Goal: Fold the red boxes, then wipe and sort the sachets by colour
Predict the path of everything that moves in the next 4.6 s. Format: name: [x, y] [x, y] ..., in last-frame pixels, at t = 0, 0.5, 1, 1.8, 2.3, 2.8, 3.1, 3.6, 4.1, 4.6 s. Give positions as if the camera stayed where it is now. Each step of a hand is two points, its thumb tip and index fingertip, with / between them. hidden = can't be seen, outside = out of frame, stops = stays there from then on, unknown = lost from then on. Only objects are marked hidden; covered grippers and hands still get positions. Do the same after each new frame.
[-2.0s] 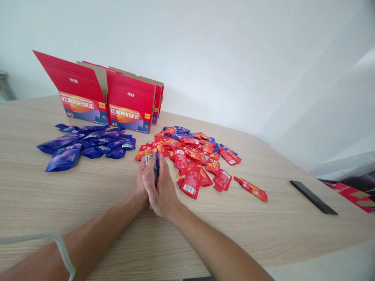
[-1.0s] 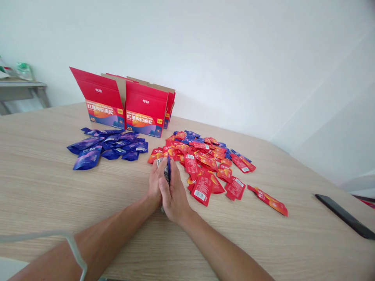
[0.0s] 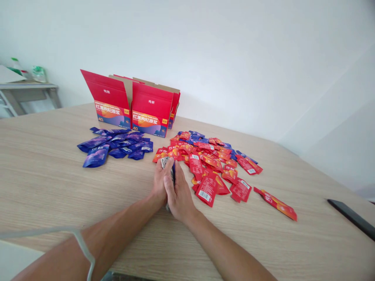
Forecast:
grey striped cloth: [165, 164] [164, 165] [168, 183] [164, 182] [177, 197] [179, 192] [186, 190] stops
blue sachet: [173, 172] [173, 173] [178, 167] [168, 166] [139, 150] [105, 144] stops
left hand: [176, 158]/[169, 163] [175, 157]/[167, 163] [171, 152]/[167, 158] [164, 151]/[162, 156] [179, 161]/[179, 160] [185, 166]/[186, 166] [195, 171]/[196, 170] stops
right hand: [164, 177]/[171, 159] [165, 175]/[169, 160] [172, 169]/[170, 161] [165, 172]/[163, 169] [132, 139]/[138, 140] [156, 132]/[156, 132] [182, 143]/[186, 138] [201, 154]/[203, 148] [210, 151]/[209, 151] [204, 152]/[208, 152]

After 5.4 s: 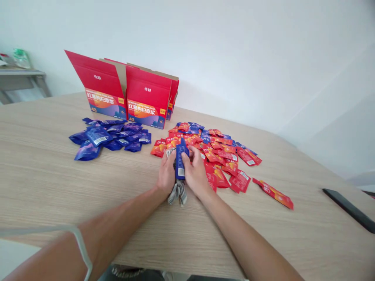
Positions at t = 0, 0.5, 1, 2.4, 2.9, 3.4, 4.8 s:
grey striped cloth: [177, 187] [155, 152] [174, 180] [163, 173] [169, 189] hidden [158, 163]
blue sachet: [182, 159] [164, 168] [174, 156] [175, 159] [168, 150] [184, 154] [165, 169]
left hand: [177, 150]/[179, 152] [155, 145]/[158, 150] [166, 150]/[171, 153] [155, 141]/[157, 146] [166, 150]/[168, 155] unknown
right hand: [185, 152]/[187, 146] [156, 182]/[156, 158] [177, 155]/[174, 150] [177, 164]/[172, 144] [168, 161]/[166, 147] [186, 156]/[181, 144] [159, 177]/[158, 157]

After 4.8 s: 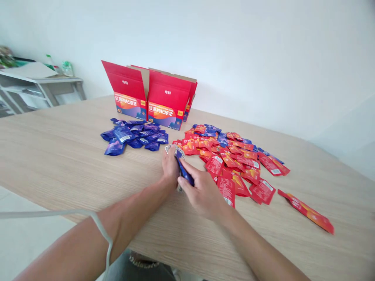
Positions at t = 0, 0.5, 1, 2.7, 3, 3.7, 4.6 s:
grey striped cloth: [176, 162] hidden hidden [192, 186] [175, 156] [176, 152] [187, 192]
blue sachet: [184, 169] [145, 133] hidden hidden hidden hidden hidden
blue sachet: hidden hidden hidden [191, 156] [186, 160] [186, 153] [188, 148]
right hand: [178, 175]/[177, 157] [153, 126]/[151, 126] [174, 126]/[172, 125] [194, 151]/[188, 155] [179, 163]/[176, 156] [182, 163]/[179, 154] [188, 159]/[184, 145]

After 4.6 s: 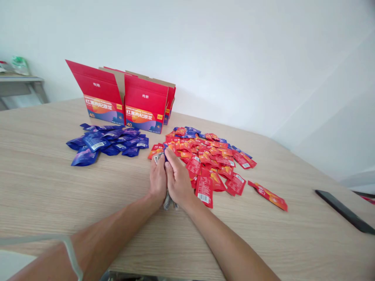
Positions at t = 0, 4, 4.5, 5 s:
grey striped cloth: [168, 195] [165, 180] [158, 174] [160, 173]
blue sachet: [166, 151] [170, 152] [164, 167] [166, 155]
left hand: [164, 156]/[167, 159] [165, 151]/[169, 156] [154, 147]/[154, 152] unknown
right hand: [166, 163]/[163, 149] [169, 161]/[169, 146] [163, 179]/[154, 158] [161, 165]/[163, 150]

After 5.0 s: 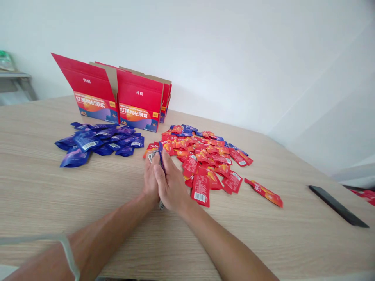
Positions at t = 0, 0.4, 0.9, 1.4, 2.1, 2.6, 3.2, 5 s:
grey striped cloth: [155, 174] [156, 173] [160, 191] [164, 190] [168, 189] [170, 188] [175, 181] [170, 180]
blue sachet: [161, 155] [164, 161] [162, 154] [161, 172] [124, 138] hidden hidden hidden
right hand: [155, 165]/[158, 149] [162, 165]/[156, 150] [167, 162]/[161, 146] [147, 174]/[152, 157] [121, 134]/[125, 136] [139, 126]/[137, 125] [186, 139]/[182, 130] [182, 151]/[178, 146]

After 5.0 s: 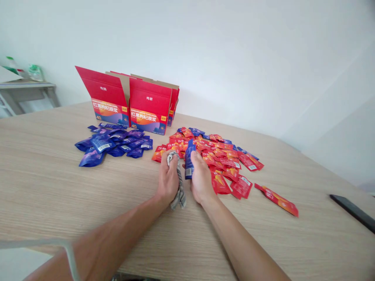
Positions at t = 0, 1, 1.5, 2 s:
grey striped cloth: [178, 181] [176, 191] [165, 172] [163, 167]
blue sachet: [190, 159] [174, 162] [176, 169] hidden
left hand: [174, 156]/[176, 156] [171, 154]/[175, 157] [157, 145]/[159, 152] [163, 151]/[164, 153]
right hand: [189, 153]/[186, 148] [180, 162]/[172, 147] [174, 179]/[174, 150] [160, 175]/[157, 162]

